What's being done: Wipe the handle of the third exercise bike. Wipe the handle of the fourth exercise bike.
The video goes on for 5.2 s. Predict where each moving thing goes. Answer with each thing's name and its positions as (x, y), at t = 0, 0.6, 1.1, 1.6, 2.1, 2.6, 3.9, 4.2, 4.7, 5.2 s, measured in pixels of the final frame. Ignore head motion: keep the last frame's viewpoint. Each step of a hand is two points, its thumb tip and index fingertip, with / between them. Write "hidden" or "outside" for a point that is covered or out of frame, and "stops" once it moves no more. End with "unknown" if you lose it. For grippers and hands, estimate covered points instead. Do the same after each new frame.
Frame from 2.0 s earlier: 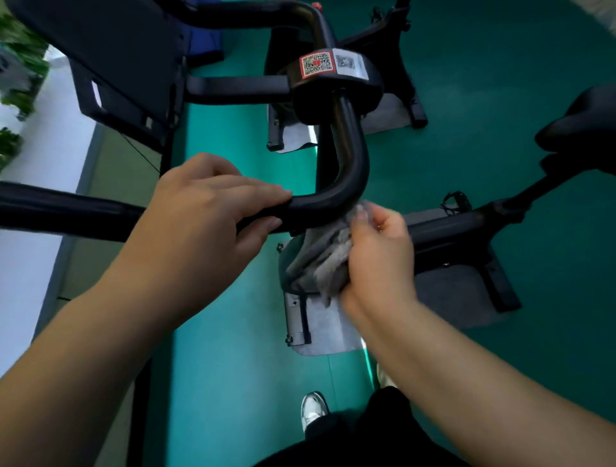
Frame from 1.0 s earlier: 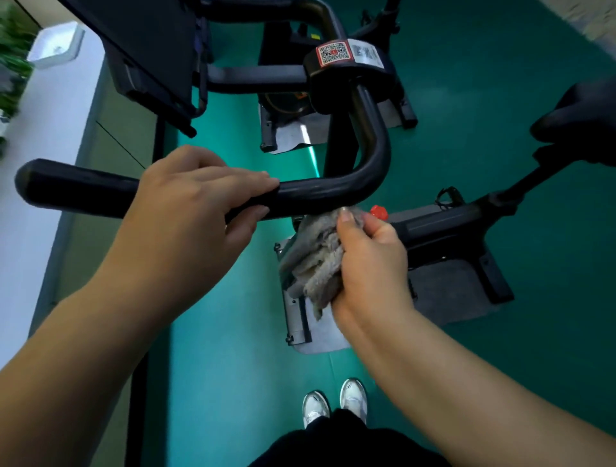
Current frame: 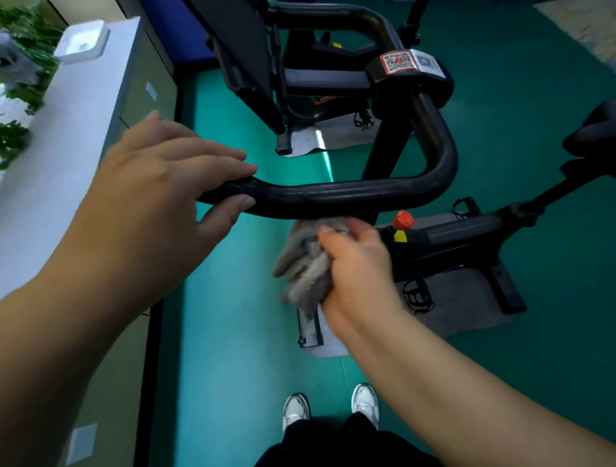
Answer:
grey cleaning cloth: (306, 263) (201, 265) (183, 267) (181, 279) (292, 198) (309, 192) (253, 300) (174, 289) (124, 266) (197, 284)
left hand: (249, 194)/(251, 165) (196, 192)/(206, 146) (180, 194)/(194, 143) (180, 197)/(195, 144) (213, 184)/(214, 151) (216, 181)/(225, 154) (171, 338)/(166, 315) (110, 356)/(107, 334) (44, 318)/(50, 290) (108, 302)/(118, 272)
right hand: (312, 230)/(323, 217) (208, 222)/(224, 208) (175, 210)/(174, 204) (164, 212)/(167, 199) (281, 186)/(291, 148) (289, 189)/(299, 170) (232, 276)/(226, 274) (145, 287)/(155, 271) (109, 256)/(109, 243) (183, 267)/(187, 254)

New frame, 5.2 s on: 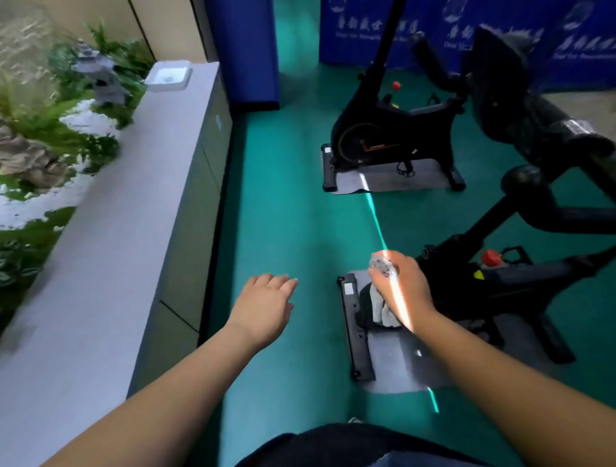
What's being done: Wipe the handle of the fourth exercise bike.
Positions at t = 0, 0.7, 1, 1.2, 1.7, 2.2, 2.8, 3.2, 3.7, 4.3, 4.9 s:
grey cleaning cloth: (382, 289) outside outside hidden hidden hidden hidden hidden hidden hidden hidden
left hand: (293, 298)/(296, 272) (423, 466)/(455, 448) outside outside unknown
right hand: (370, 272)/(372, 261) outside outside unknown

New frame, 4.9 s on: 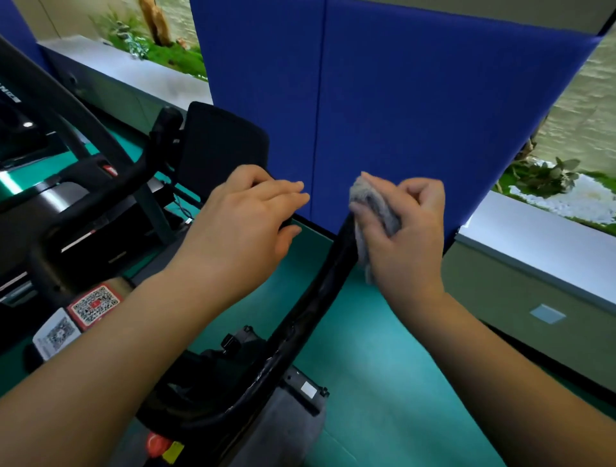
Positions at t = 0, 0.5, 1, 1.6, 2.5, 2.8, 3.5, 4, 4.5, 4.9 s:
grey cleaning cloth: (372, 214) (380, 225) (357, 270) (375, 249) (328, 236) (316, 263) (346, 229) (362, 249) (349, 288) (350, 292)
left hand: (292, 226)/(299, 191) (288, 232)/(300, 190) (288, 229)/(300, 191) (288, 232)/(303, 189) (274, 223)/(286, 176) (272, 221)/(286, 175) (272, 232)/(286, 181) (272, 232)/(297, 188) (299, 229)/(301, 190) (296, 234)/(300, 188)
right hand: (357, 202)/(366, 174) (397, 199)/(394, 188) (387, 212)/(353, 221) (387, 220)/(379, 213) (313, 240)/(321, 231) (306, 269)/(318, 259) (334, 220)/(340, 200) (357, 251)/(379, 210) (371, 248)/(349, 243) (373, 240)/(344, 246)

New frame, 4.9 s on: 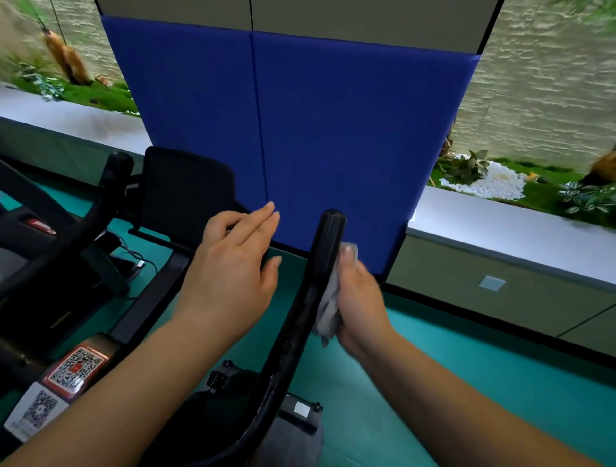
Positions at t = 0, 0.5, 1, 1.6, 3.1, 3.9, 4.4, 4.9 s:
grey cleaning cloth: (331, 299) (319, 334) (307, 366) (308, 278) (257, 407) (232, 437) (187, 445) (143, 440)
left hand: (274, 255)/(270, 213) (270, 265)/(268, 213) (267, 272)/(267, 215) (230, 315)/(240, 274) (129, 357)/(139, 323) (109, 359)/(136, 334) (106, 359)/(133, 333) (105, 356)/(129, 332)
right hand: (342, 248)/(317, 257) (332, 285)/(307, 291) (320, 305)/(294, 322) (294, 277)/(296, 249) (235, 401)/(224, 381) (207, 424)/(213, 403) (164, 444)/(186, 411) (123, 440)/(153, 397)

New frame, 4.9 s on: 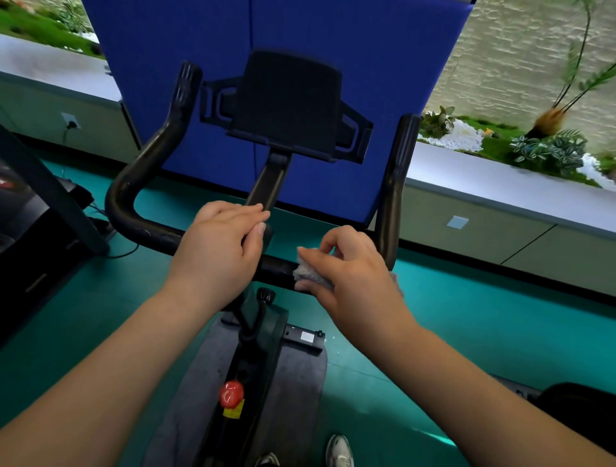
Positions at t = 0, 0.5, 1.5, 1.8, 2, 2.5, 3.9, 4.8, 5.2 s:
grey cleaning cloth: (311, 274) (277, 280) (308, 250) (286, 245) (326, 257) (353, 259) (399, 216) (397, 217) (397, 187)
left hand: (256, 224)/(263, 211) (252, 224)/(259, 214) (245, 230)/(258, 216) (243, 229)/(256, 216) (255, 226)/(264, 216) (265, 227)/(270, 218) (260, 231)/(266, 220) stops
right hand: (300, 273)/(307, 249) (280, 279)/(272, 269) (292, 252)/(303, 256) (265, 245)/(276, 253) (310, 266)/(318, 268) (341, 261)/(362, 261) (410, 197)/(394, 198) (407, 179)/(386, 193) (417, 140)/(394, 144)

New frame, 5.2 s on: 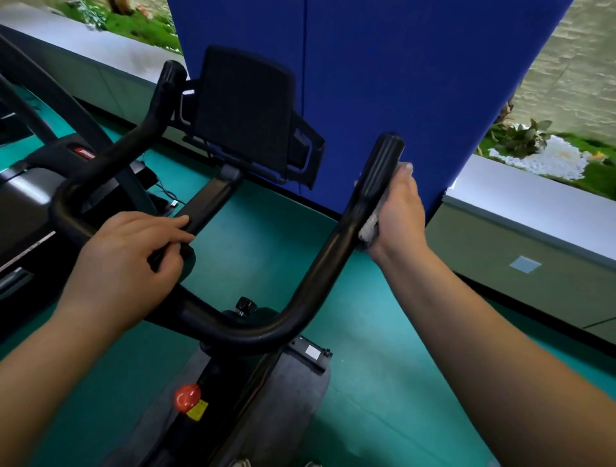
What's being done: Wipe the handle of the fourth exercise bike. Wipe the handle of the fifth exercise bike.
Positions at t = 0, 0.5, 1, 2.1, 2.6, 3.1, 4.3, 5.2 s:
grey cleaning cloth: (372, 221) (369, 222) (350, 269) (230, 359) (194, 366) (158, 360) (310, 367) (559, 389)
left hand: (171, 249)/(188, 238) (173, 246)/(187, 236) (173, 248)/(186, 237) (172, 247)/(193, 241) (170, 249)/(193, 244) (163, 251)/(185, 245) (179, 266)/(201, 255) (407, 357)/(418, 334)
right hand: (405, 167)/(377, 168) (415, 157)/(388, 154) (375, 233)/(375, 214) (289, 339)/(272, 318) (218, 347)/(229, 328) (182, 330)/(183, 316) (324, 340)/(335, 310) (550, 344)/(540, 353)

